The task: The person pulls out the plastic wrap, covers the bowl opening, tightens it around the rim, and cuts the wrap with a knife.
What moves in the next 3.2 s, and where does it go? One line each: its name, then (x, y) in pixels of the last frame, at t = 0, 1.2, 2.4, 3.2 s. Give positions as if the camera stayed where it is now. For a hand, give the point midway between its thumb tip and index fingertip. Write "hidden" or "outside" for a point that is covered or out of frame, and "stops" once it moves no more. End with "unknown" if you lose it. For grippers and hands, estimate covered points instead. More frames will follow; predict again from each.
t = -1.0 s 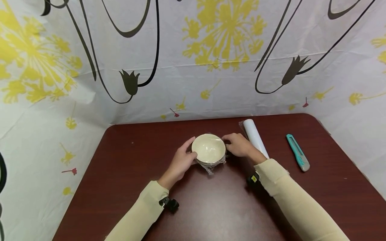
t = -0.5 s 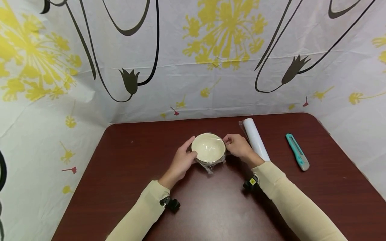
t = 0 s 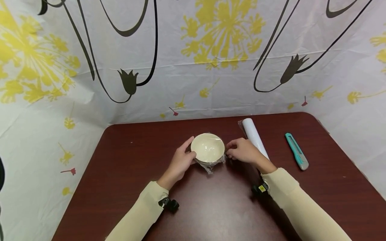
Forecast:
left hand: (198, 145) (198, 145) (198, 145) (209, 152)
right hand: (229, 150) (226, 159) (210, 134) (221, 149)

